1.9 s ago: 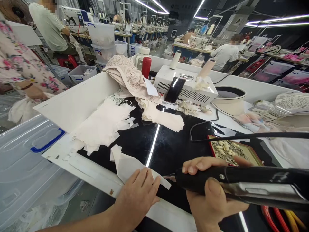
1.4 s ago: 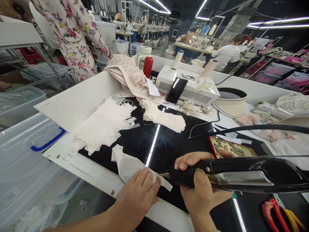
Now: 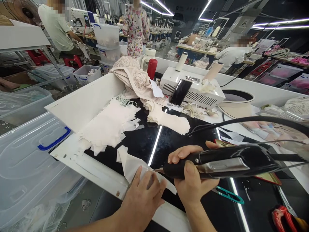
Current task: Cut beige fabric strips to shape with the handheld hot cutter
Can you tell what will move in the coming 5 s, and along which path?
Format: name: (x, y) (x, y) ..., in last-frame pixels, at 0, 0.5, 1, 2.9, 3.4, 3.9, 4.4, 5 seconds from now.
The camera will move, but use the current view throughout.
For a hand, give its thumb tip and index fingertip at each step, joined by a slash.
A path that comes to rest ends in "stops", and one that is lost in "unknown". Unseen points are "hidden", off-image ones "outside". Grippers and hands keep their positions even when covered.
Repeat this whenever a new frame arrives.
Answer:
black handheld hot cutter: (220, 162) (255, 182) (277, 212) hidden (233, 182) (232, 180) (230, 177) (245, 189)
beige fabric piece: (135, 168) (147, 181) (151, 169) (145, 167) (145, 165) (145, 164) (153, 169) (151, 178)
left hand: (166, 196)/(165, 180) (134, 173)/(152, 174) (150, 168)/(153, 159) (152, 184)/(161, 185) (153, 183)/(161, 185) (153, 183)/(160, 185) (155, 186)/(156, 175) (148, 185)/(151, 173)
right hand: (183, 155)/(206, 144) (216, 173)/(240, 155) (232, 200)/(252, 174) unknown

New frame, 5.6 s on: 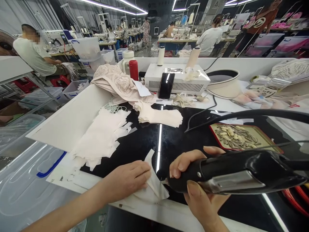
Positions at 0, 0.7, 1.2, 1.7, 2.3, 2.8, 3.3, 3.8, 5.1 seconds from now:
black handheld hot cutter: hidden (217, 171) (199, 163) (190, 162) (189, 159) (186, 161) (175, 156) (170, 147) hidden
beige fabric piece: (152, 184) (150, 182) (149, 181) (149, 182) (141, 187) (140, 189) (138, 189) (139, 188) (156, 163)
left hand: (146, 183)/(150, 175) (148, 189)/(156, 181) (149, 192)/(157, 181) (150, 188)/(155, 178) (146, 170)/(151, 169) (146, 178)/(151, 174) (145, 178)/(153, 173) (146, 178)/(153, 173) (151, 159)/(149, 163)
right hand: (185, 176)/(205, 150) (188, 173)/(207, 148) (177, 160)/(196, 141) (173, 157)/(193, 140) (174, 159)/(194, 140) (175, 161)/(195, 141) (171, 152)/(190, 136) (168, 144)/(185, 130) unknown

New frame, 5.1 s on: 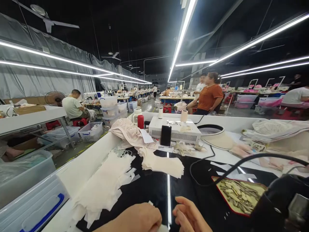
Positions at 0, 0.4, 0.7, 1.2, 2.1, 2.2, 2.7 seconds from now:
beige fabric piece: (160, 227) (153, 207) (148, 205) (156, 178) (158, 161) (159, 163) (163, 164)
left hand: (154, 222)/(153, 228) (156, 208)/(153, 195) (148, 187)/(143, 192) (148, 166)/(140, 167) (143, 161)/(148, 161) (136, 157)/(140, 156) (114, 167)/(113, 173)

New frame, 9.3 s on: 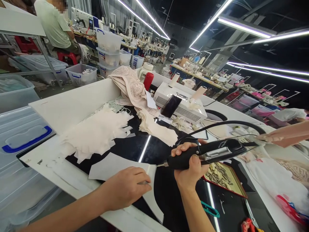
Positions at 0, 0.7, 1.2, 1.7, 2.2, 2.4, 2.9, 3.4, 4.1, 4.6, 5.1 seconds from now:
black handheld hot cutter: (207, 153) (208, 154) (205, 154) (204, 153) (204, 154) (205, 153) (208, 153) (205, 153) (200, 152) (227, 166) (239, 191)
beige fabric piece: (125, 166) (125, 165) (125, 165) (124, 165) (124, 164) (124, 164) (123, 165) (123, 164) (123, 164) (118, 164) (128, 165)
left hand: (143, 186)/(150, 190) (144, 187)/(150, 190) (149, 180)/(155, 183) (149, 176)/(152, 180) (148, 174)/(154, 174) (148, 174)/(154, 173) (148, 173)/(155, 174) (148, 174)/(154, 174) (151, 175)/(155, 173) (145, 169)/(152, 168) (153, 194)/(155, 200)
right hand: (192, 152)/(199, 142) (194, 153)/(198, 142) (190, 153)/(195, 142) (189, 153)/(195, 142) (188, 153)/(194, 142) (188, 154)/(194, 143) (191, 153)/(196, 143) (188, 153)/(193, 143) (183, 151)/(188, 142) (203, 162)/(207, 152) (213, 191)/(214, 172)

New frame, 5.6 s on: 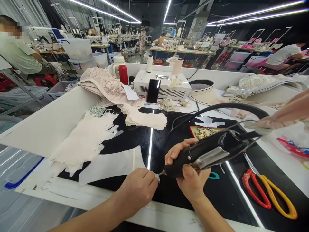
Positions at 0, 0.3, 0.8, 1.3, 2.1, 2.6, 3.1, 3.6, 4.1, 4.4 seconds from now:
black handheld hot cutter: (205, 153) (204, 153) (204, 153) (206, 153) (206, 153) (205, 153) (206, 153) (210, 160) stops
left hand: (154, 179)/(155, 185) (153, 173)/(155, 177) (153, 174)/(154, 180) (156, 177)/(156, 176) (154, 174)/(157, 176) (153, 174)/(157, 175) (153, 175)/(157, 175) (154, 176)/(157, 176) (143, 170)/(148, 171) (142, 169)/(148, 173)
right hand: (182, 164)/(186, 144) (182, 164)/(186, 144) (182, 165)/(186, 143) (181, 163)/(185, 144) (182, 164)/(186, 144) (182, 162)/(185, 143) (181, 161)/(185, 144) (185, 169)/(187, 149) (185, 171)/(188, 149) (187, 173)/(190, 149)

